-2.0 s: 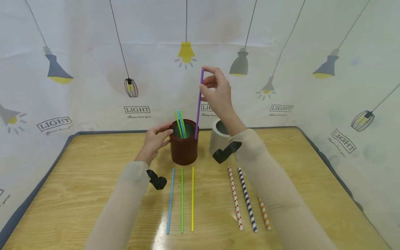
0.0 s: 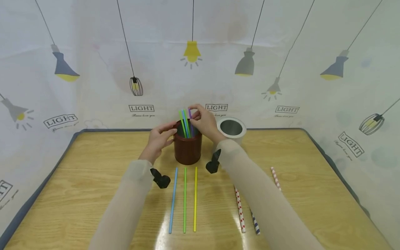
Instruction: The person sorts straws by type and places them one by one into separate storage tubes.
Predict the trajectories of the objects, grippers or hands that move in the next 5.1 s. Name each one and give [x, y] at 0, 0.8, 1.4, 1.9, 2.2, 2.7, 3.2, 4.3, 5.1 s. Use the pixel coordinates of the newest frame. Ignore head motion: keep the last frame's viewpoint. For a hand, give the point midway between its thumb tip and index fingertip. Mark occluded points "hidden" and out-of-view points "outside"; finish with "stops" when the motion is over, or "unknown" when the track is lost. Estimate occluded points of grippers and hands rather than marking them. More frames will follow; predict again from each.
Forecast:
yellow plastic straw: [196, 199] [196, 199] [196, 199] [196, 199] [196, 199] [196, 199] [196, 199] [204, 200] [207, 196]
right hand: [190, 115] [191, 113] [196, 128] [197, 153] [199, 161] [199, 167] [197, 167] [198, 171] [200, 165]

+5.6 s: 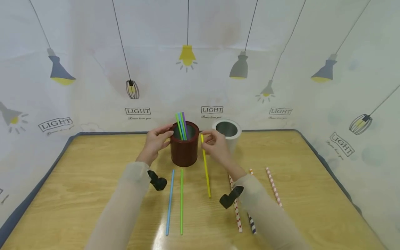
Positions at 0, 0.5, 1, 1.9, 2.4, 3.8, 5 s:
yellow plastic straw: [206, 166] [200, 136] [193, 114] [194, 116] [193, 123] [187, 125] [187, 125]
right hand: [203, 139] [198, 111] [194, 90] [193, 94] [192, 110] [189, 117] [189, 160]

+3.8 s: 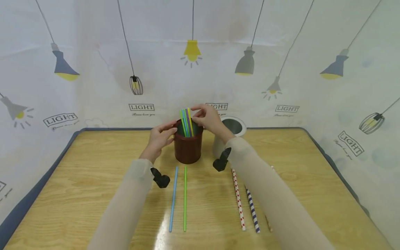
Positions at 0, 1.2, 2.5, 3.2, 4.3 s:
green plastic straw: [185, 199] [185, 199] [185, 199] [186, 198] [194, 200]
right hand: [193, 114] [193, 157] [187, 168] [185, 170] [185, 173]

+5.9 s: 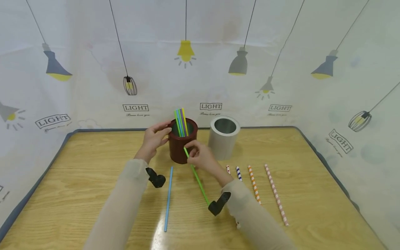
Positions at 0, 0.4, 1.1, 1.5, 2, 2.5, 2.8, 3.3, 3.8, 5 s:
green plastic straw: [198, 178] [201, 165] [199, 122] [193, 100] [192, 110] [191, 119] [190, 121] [188, 122] stops
right hand: [189, 153] [193, 137] [195, 98] [194, 78] [193, 88] [191, 104] [190, 110] [188, 113] [188, 113] [191, 130]

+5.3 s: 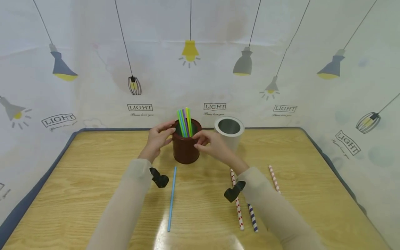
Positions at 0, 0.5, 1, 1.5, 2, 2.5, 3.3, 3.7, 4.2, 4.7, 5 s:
blue plastic straw: [172, 199] [172, 199] [172, 199] [172, 199] [172, 199] [172, 198] [180, 200] [188, 199] [199, 193] [207, 185] [209, 171]
right hand: [195, 141] [189, 156] [183, 166] [178, 168] [176, 167] [176, 168] [177, 171] [179, 171] [184, 168] [190, 157] [197, 142]

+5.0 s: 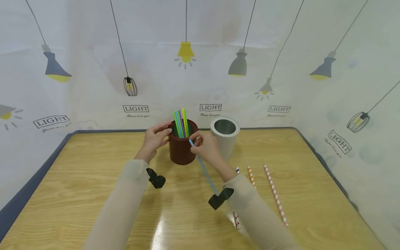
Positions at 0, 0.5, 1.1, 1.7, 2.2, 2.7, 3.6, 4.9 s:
blue plastic straw: [206, 172] [206, 133] [196, 103] [192, 119] [191, 123] stops
right hand: [193, 143] [202, 106] [199, 79] [192, 100] [192, 111] [191, 114] [192, 115] [242, 143]

